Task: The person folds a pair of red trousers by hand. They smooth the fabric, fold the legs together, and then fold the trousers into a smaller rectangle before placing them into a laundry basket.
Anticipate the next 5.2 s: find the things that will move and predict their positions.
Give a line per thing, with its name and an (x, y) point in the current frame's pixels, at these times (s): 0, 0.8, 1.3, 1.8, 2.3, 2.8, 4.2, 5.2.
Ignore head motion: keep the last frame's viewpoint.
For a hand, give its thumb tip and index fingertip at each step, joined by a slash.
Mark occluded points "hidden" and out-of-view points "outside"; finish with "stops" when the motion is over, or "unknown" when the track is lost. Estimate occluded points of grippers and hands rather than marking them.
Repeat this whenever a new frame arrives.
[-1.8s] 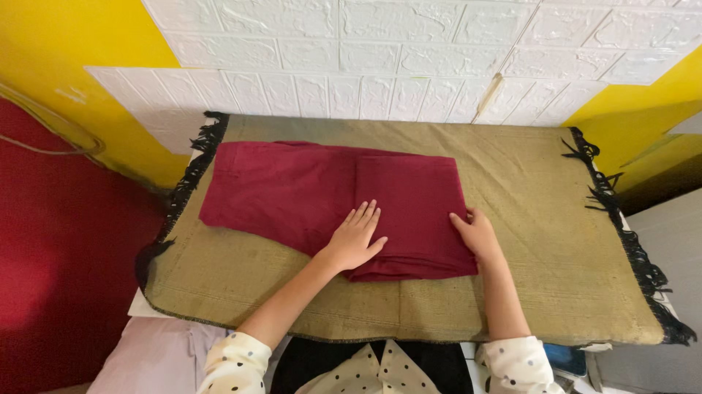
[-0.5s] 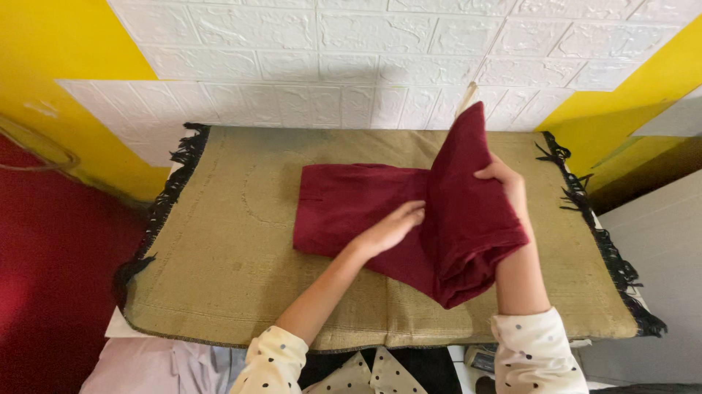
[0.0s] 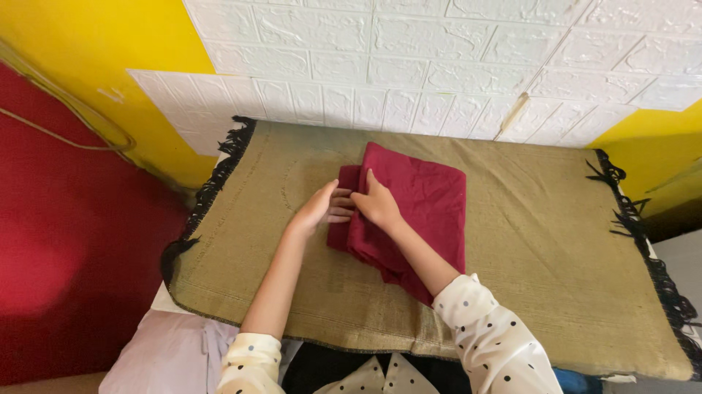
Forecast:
red trousers: (411, 217) (396, 227) (412, 219) (427, 214) stops
left hand: (336, 180)/(353, 191) (343, 200)/(332, 204) (356, 196)/(348, 200) (432, 234)/(436, 211) (389, 242)/(382, 215) (379, 220)/(368, 195) (359, 182)/(350, 162) (375, 259)/(374, 232)
right hand: (356, 193)/(374, 165) (450, 217)/(465, 205) (467, 210)/(477, 201) (431, 239)/(435, 214) (469, 243)/(482, 218) (491, 231)/(499, 210) (463, 178)/(482, 167) (497, 256)/(498, 247)

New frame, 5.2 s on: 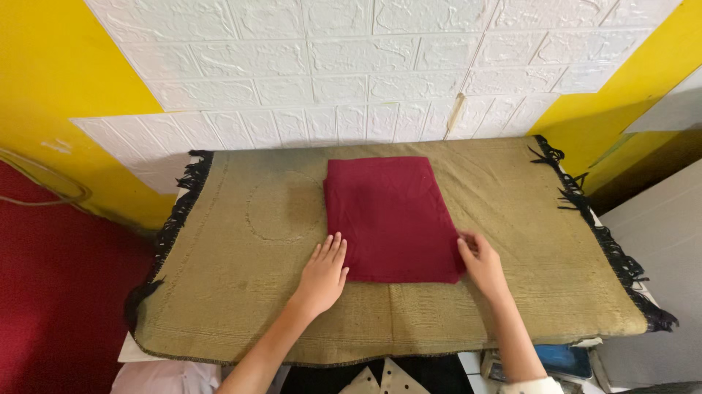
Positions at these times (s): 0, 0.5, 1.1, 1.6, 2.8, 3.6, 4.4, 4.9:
red trousers: (391, 220) (395, 215) (370, 177) (376, 190) (399, 217) stops
left hand: (348, 264)/(343, 238) (376, 205)/(347, 203) (344, 160)/(382, 157) (346, 162)/(383, 157) (347, 211)/(325, 200) (388, 251)/(391, 223) (386, 230)/(387, 201) (388, 216)/(390, 195)
right hand: (461, 242)/(462, 233) (429, 183)/(422, 188) (363, 216)/(354, 182) (439, 215)/(406, 226) (450, 219)/(470, 214) (401, 257)/(394, 230) (400, 236)/(393, 211) (406, 217)/(403, 191)

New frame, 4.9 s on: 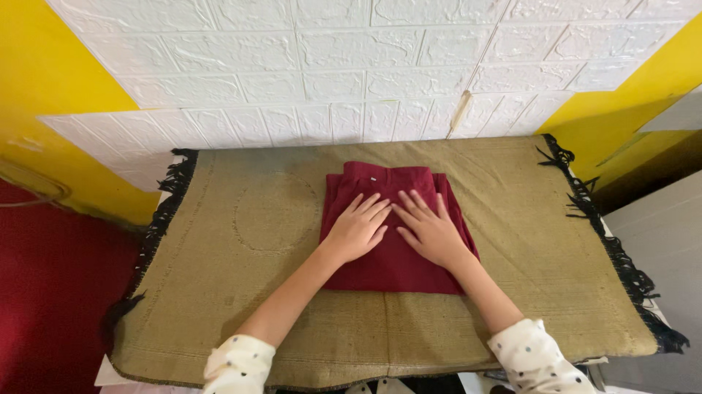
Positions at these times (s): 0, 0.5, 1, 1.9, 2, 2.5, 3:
red trousers: (394, 229) (394, 229) (394, 229) (391, 236) (387, 240) (432, 308) outside
left hand: (384, 230)/(387, 207) (361, 221)/(344, 213) (382, 200)/(365, 170) (340, 226)/(324, 232) (347, 223)/(338, 214) (390, 256)/(396, 237) (528, 329)/(540, 309)
right hand: (403, 230)/(400, 203) (420, 209)/(440, 186) (393, 200)/(408, 174) (440, 233)/(446, 221) (439, 233)/(441, 219) (499, 317)/(498, 291) outside

